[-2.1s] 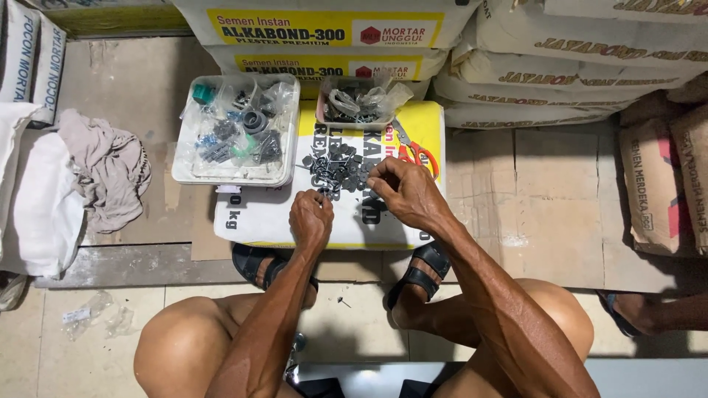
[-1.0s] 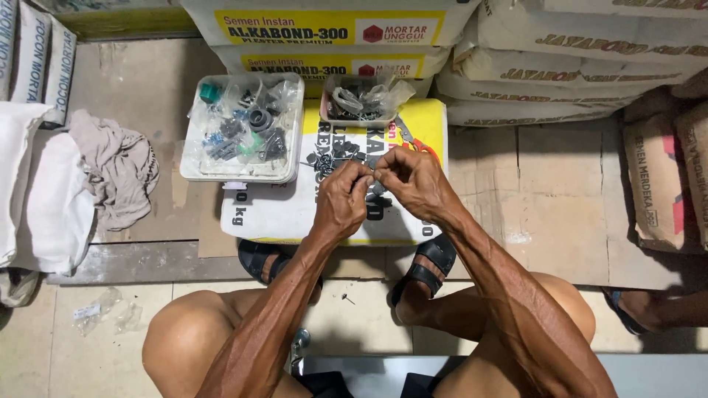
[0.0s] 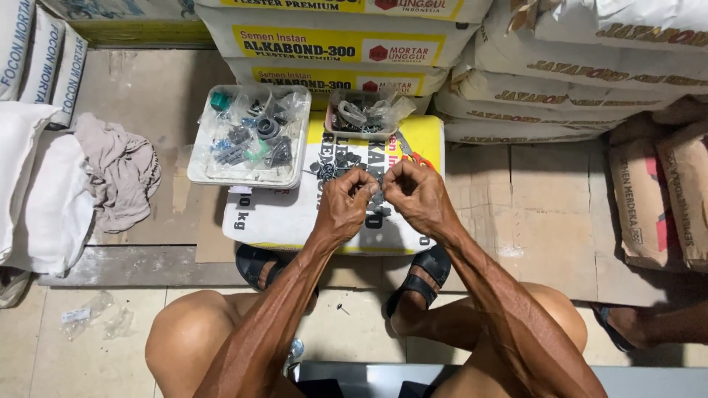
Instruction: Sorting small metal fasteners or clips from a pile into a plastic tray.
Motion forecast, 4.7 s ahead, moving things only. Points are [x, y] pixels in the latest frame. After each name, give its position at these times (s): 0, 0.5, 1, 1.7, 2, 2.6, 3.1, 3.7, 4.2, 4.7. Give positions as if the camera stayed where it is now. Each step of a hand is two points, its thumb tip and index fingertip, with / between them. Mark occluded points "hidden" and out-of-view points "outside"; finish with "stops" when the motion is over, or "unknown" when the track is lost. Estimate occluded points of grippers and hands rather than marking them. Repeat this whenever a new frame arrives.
small dark metal fastener: hidden hidden hidden hidden hidden hidden hidden [395, 174] [375, 167] [378, 170]
left hand: [373, 185]/[377, 190] [373, 180]/[375, 180] [381, 182]/[373, 184] [370, 187]/[369, 180] [339, 173]/[335, 164] [359, 185]/[356, 182] [364, 200]/[364, 193] [366, 178]/[363, 174] [366, 157]/[360, 157] [369, 166]/[361, 162]
right hand: [385, 187]/[385, 186] [385, 181]/[383, 176] [382, 188]/[382, 178] [384, 188]/[385, 188] [403, 187]/[409, 185] [418, 182]/[420, 178] [410, 184]/[412, 181] [407, 184]/[407, 175] [389, 185]/[381, 177] [391, 179]/[386, 179]

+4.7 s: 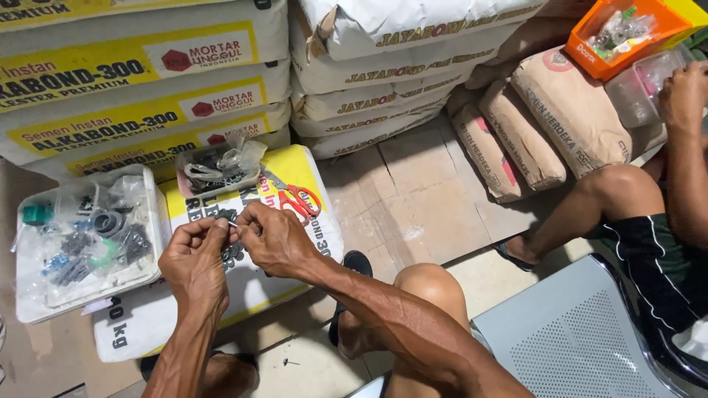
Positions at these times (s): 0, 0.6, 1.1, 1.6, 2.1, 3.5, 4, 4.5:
small dark metal fastener: [232, 224] [239, 225] [237, 228] [233, 224] [218, 222] [231, 222] hidden hidden
left hand: [223, 223]/[214, 222] [231, 221]/[223, 220] [224, 225]/[224, 220] [226, 225]/[225, 222] [212, 224]/[208, 220] [225, 217]/[227, 217] [212, 246]/[215, 251] [225, 255]/[222, 255]
right hand: [246, 228]/[242, 230] [250, 226]/[247, 232] [249, 227]/[244, 234] [241, 229]/[235, 227] [232, 233]/[222, 222] [232, 225]/[226, 212] [247, 236]/[253, 227] [250, 235]/[251, 232]

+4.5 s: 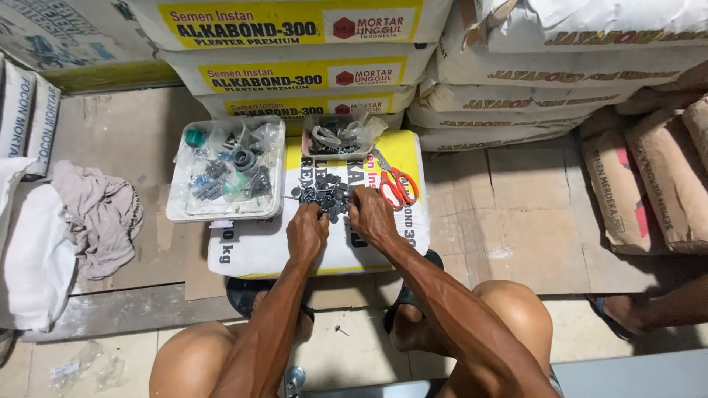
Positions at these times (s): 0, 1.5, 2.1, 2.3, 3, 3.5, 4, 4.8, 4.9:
small dark metal fastener: hidden [350, 201] [350, 208] [349, 210] [350, 203] [354, 203] [369, 200] [357, 200] [356, 199]
left hand: [324, 217]/[321, 216] [347, 198]/[350, 202] [343, 210]/[346, 210] [342, 209]/[346, 209] [346, 204]/[352, 196] [345, 210]/[351, 204] [363, 207]/[366, 202] [356, 205]/[354, 205] [354, 203]/[354, 204]
right hand: [350, 206]/[352, 203] [355, 205]/[351, 198] [352, 214]/[353, 209] [351, 215]/[353, 213] [349, 205]/[353, 200] [352, 206]/[359, 206] [368, 204]/[366, 200] [357, 200]/[361, 202] [357, 201]/[361, 202]

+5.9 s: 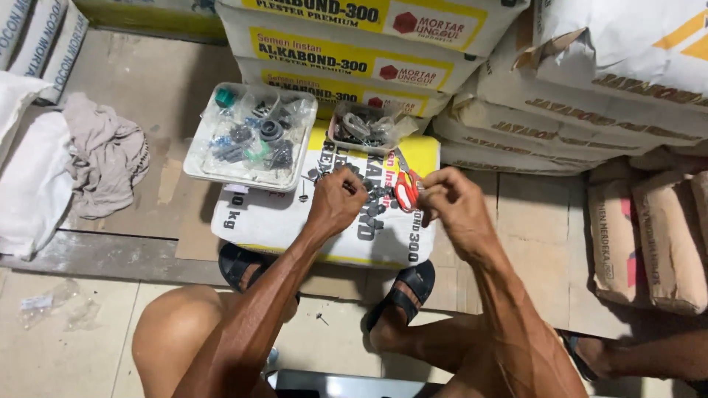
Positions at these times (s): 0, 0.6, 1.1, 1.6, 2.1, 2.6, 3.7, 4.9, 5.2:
small dark metal fastener: [419, 188] [410, 194] [418, 196] [412, 196] [389, 199] [385, 199] [386, 189] [389, 193] [394, 183]
left hand: [361, 191]/[360, 193] [362, 192]/[360, 193] [368, 216]/[368, 216] [365, 206]/[361, 208] [369, 190]/[370, 189] [377, 190]/[379, 189] [382, 183]/[382, 178] [383, 190]/[393, 190] [384, 176]/[387, 170]
right hand: [425, 197]/[423, 186] [414, 204]/[407, 202] [419, 205]/[412, 203] [413, 204]/[408, 204] [392, 207]/[391, 214] [392, 209]/[390, 215] [396, 205]/[394, 206] [389, 197]/[385, 210] [406, 191]/[407, 167]

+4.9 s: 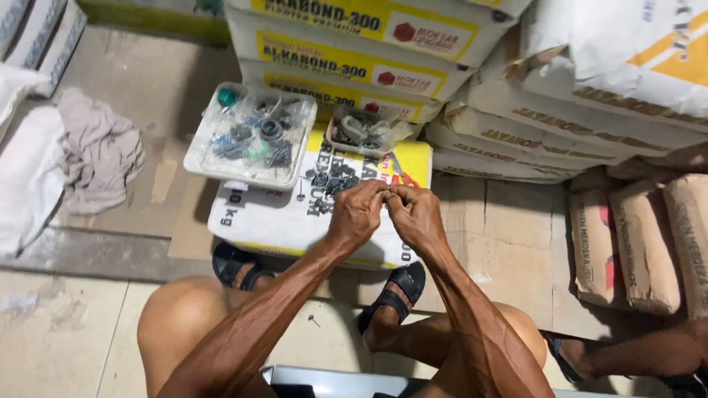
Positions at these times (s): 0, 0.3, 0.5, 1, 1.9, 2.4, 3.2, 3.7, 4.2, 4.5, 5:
small dark metal fastener: [386, 192] [392, 181] [386, 186] [396, 182] hidden hidden hidden hidden hidden hidden hidden
small dark metal fastener: hidden hidden hidden hidden hidden hidden hidden [368, 176] [384, 190] [385, 193] [383, 187]
left hand: [381, 189]/[390, 189] [384, 174]/[386, 170] [382, 184]/[383, 179] [394, 183]/[398, 185] [317, 158]/[323, 160] [333, 169]/[331, 177] [337, 177]/[336, 178] [360, 176]/[358, 179] [379, 191]/[382, 192] stops
right hand: [387, 196]/[382, 208] [405, 188]/[405, 167] [387, 197]/[388, 176] [398, 182]/[402, 183] [326, 185]/[334, 182] [339, 182]/[342, 179] [356, 170]/[357, 169] [376, 177]/[376, 165] [391, 186]/[390, 182] [392, 188]/[392, 182] [386, 188]/[387, 184]

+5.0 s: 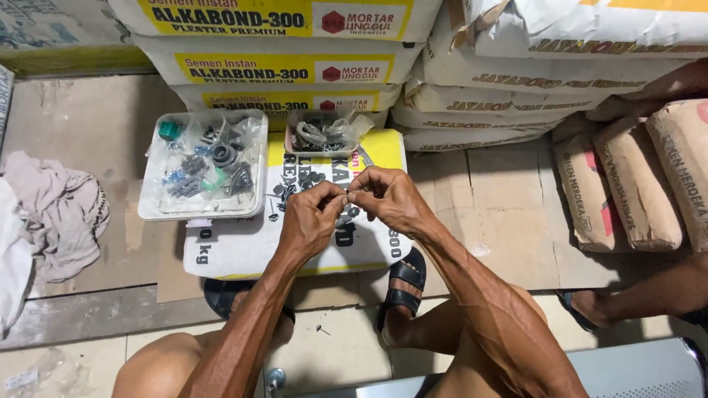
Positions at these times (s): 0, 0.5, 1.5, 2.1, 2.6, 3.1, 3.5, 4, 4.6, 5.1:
small dark metal fastener: [347, 195] [350, 197] [373, 190] [376, 194] [356, 195] [351, 198] [359, 199] [352, 185] [360, 194] [360, 191]
left hand: [343, 199]/[347, 204] [345, 193]/[347, 199] [326, 208]/[330, 211] [358, 208]/[353, 214] [342, 198]/[338, 193] [343, 193]/[339, 191] [350, 193]/[356, 191] [340, 185]/[342, 183] [347, 190]/[357, 184] [362, 194]/[361, 185]
right hand: [350, 197]/[351, 191] [353, 202]/[353, 194] [377, 201]/[383, 194] [383, 197]/[380, 193] [371, 201]/[363, 197] [362, 201]/[360, 204] [364, 203]/[359, 201] [364, 186]/[355, 184] [356, 216]/[358, 180] [360, 190]/[365, 191]

